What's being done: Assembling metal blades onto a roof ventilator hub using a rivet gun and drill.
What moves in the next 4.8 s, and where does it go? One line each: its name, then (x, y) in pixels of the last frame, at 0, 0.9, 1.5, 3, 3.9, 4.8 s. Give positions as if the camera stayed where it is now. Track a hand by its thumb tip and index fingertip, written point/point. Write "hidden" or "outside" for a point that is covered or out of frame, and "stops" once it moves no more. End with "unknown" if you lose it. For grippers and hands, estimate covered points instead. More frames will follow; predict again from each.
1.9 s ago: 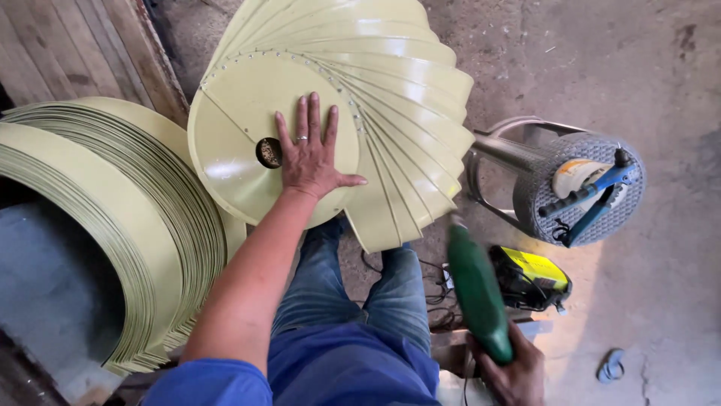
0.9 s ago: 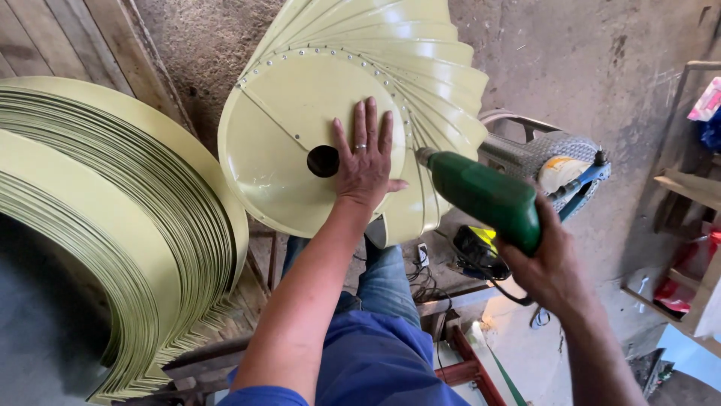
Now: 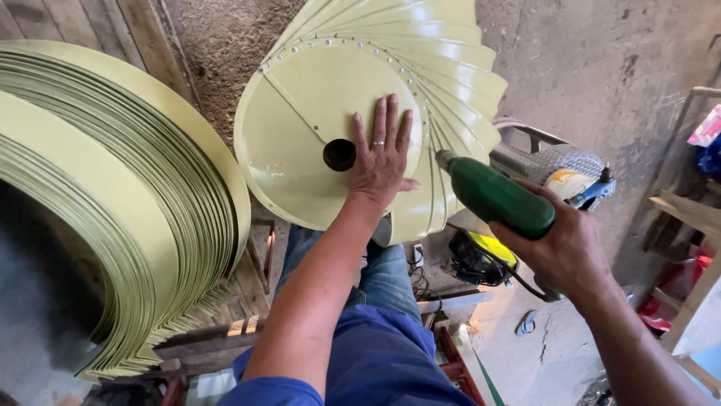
green electric drill: (496, 197) (486, 193) (467, 186) (454, 196) (445, 189) (585, 302)
right hand: (496, 230)/(517, 184) (481, 221)/(504, 176) (467, 211)/(491, 168) (457, 227)/(485, 175) (451, 219)/(474, 169) (634, 335)/(620, 304)

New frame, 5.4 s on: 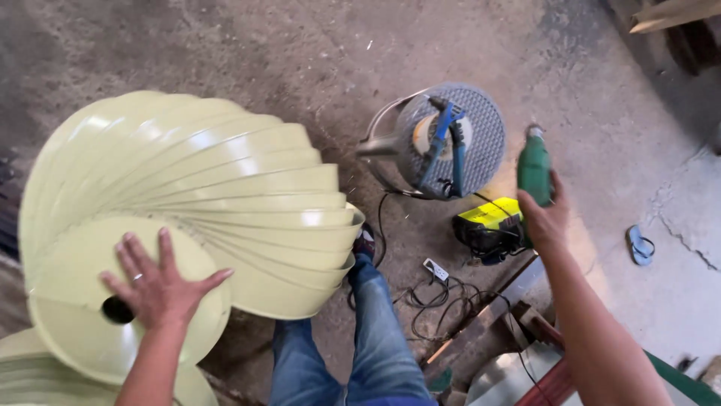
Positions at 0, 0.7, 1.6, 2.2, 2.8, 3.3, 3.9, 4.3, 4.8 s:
green electric drill: (534, 171) (490, 134) (484, 141) stops
blue hand rivet gun: (446, 141) (446, 141) (332, 187) (261, 203) (237, 203) (245, 213) (241, 216) (266, 240) (259, 243)
left hand: (229, 275)/(158, 227) (243, 264)/(169, 216) (238, 246)/(165, 198) (224, 249)/(151, 204) (221, 249)/(148, 204) (222, 248)/(146, 204) (182, 228)/(149, 206) (177, 235)/(157, 207) (185, 237)/(157, 206)
right hand: (520, 193)/(555, 169) (477, 161)/(498, 136) (312, 204)/(327, 163) (242, 230)/(241, 191) (228, 233)/(205, 198) (236, 228)/(225, 210) (224, 239)/(235, 232) (257, 283)/(266, 266) (254, 279)/(269, 255)

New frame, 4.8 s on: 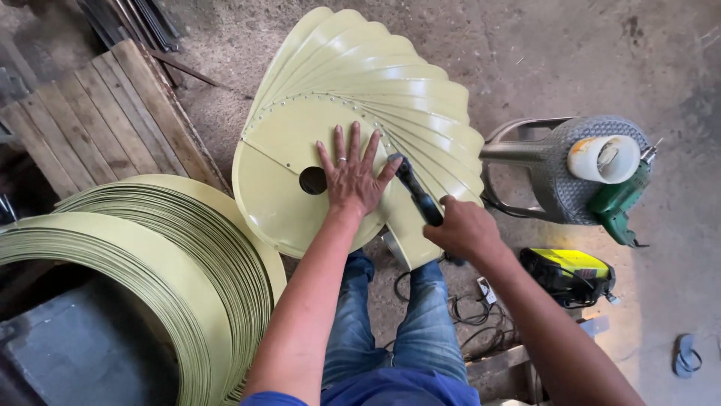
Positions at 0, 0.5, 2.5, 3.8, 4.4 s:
left hand: (400, 162)/(375, 129) (398, 157)/(375, 131) (379, 190)/(351, 160) (393, 229)/(380, 219) (390, 223)/(374, 213)
right hand: (429, 225)/(443, 211) (413, 226)/(424, 217) unknown

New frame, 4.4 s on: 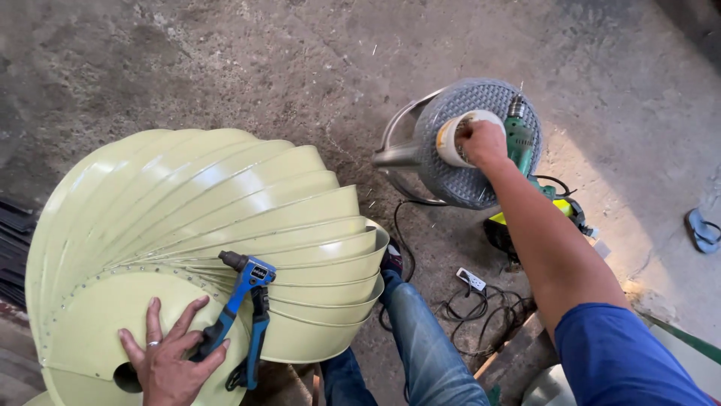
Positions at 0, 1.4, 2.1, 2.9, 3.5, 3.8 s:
blue hand rivet gun: (247, 307) (184, 347) (180, 345) (182, 322) (242, 305) (324, 311)
small metal rivet: hidden (212, 245) (207, 241) (186, 237) (238, 239) hidden
left hand: (228, 348)/(206, 350) (211, 347)/(201, 337) (209, 345)/(200, 336) (207, 336)/(197, 329) (203, 332)/(192, 305) (212, 321)/(181, 286)
right hand: (461, 139)/(460, 134) (200, 240)/(214, 236) (193, 236)/(209, 231) (232, 305)/(247, 271) (264, 285)/(274, 284) (361, 266)/(339, 281)

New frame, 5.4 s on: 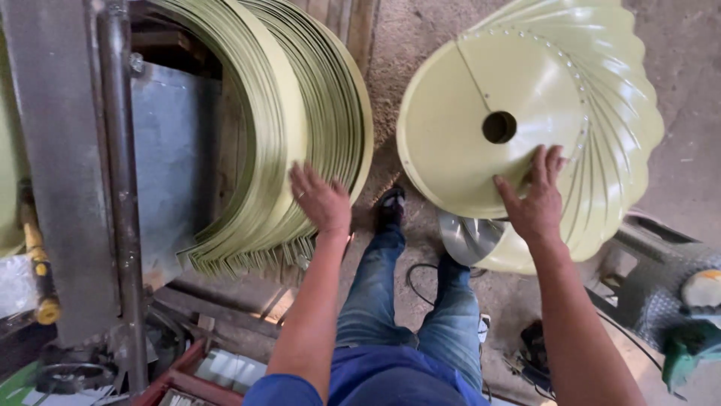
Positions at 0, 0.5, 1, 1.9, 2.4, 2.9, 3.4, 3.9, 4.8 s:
curved pale green metal blade: (287, 107) (297, 106) (381, 91) (556, 173) (556, 261) (541, 251) (514, 259) (494, 245) (503, 233)
left hand: (342, 176)/(315, 159) (329, 184)/(297, 168) (364, 201)/(362, 208) (482, 222)/(507, 172) (476, 226)/(508, 177) (486, 222)/(512, 178) (493, 223)/(513, 180) (488, 224)/(511, 180) (493, 219)/(512, 178)
right hand: (496, 183)/(546, 146) (498, 181)/(548, 146) (514, 177)/(556, 149) (584, 201)/(563, 193) (539, 304)/(506, 300) (535, 291)/(515, 282) (524, 288)/(506, 287) (508, 260)/(527, 248) (529, 220)/(558, 204)

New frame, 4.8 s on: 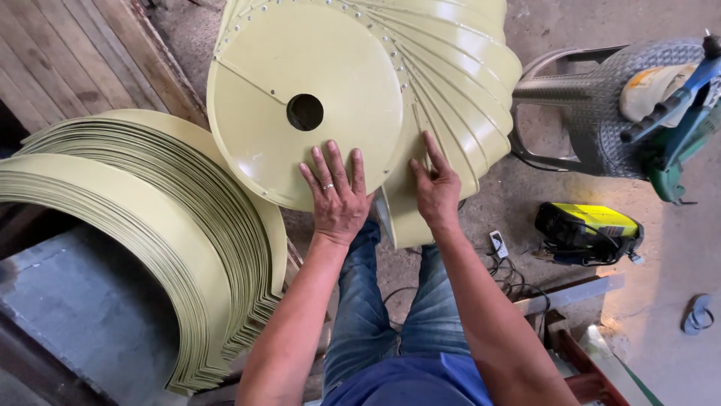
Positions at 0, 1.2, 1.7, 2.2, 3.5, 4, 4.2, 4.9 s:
left hand: (380, 185)/(354, 148) (406, 50)/outside (410, 50)/outside (410, 52)/outside (407, 55)/outside (389, 90)/(366, 79) (405, 153)/(383, 50) (405, 160)/(385, 56)
right hand: (412, 164)/(427, 133) (425, 156)/(437, 132) (425, 147)/(437, 129) (422, 151)/(434, 129) stops

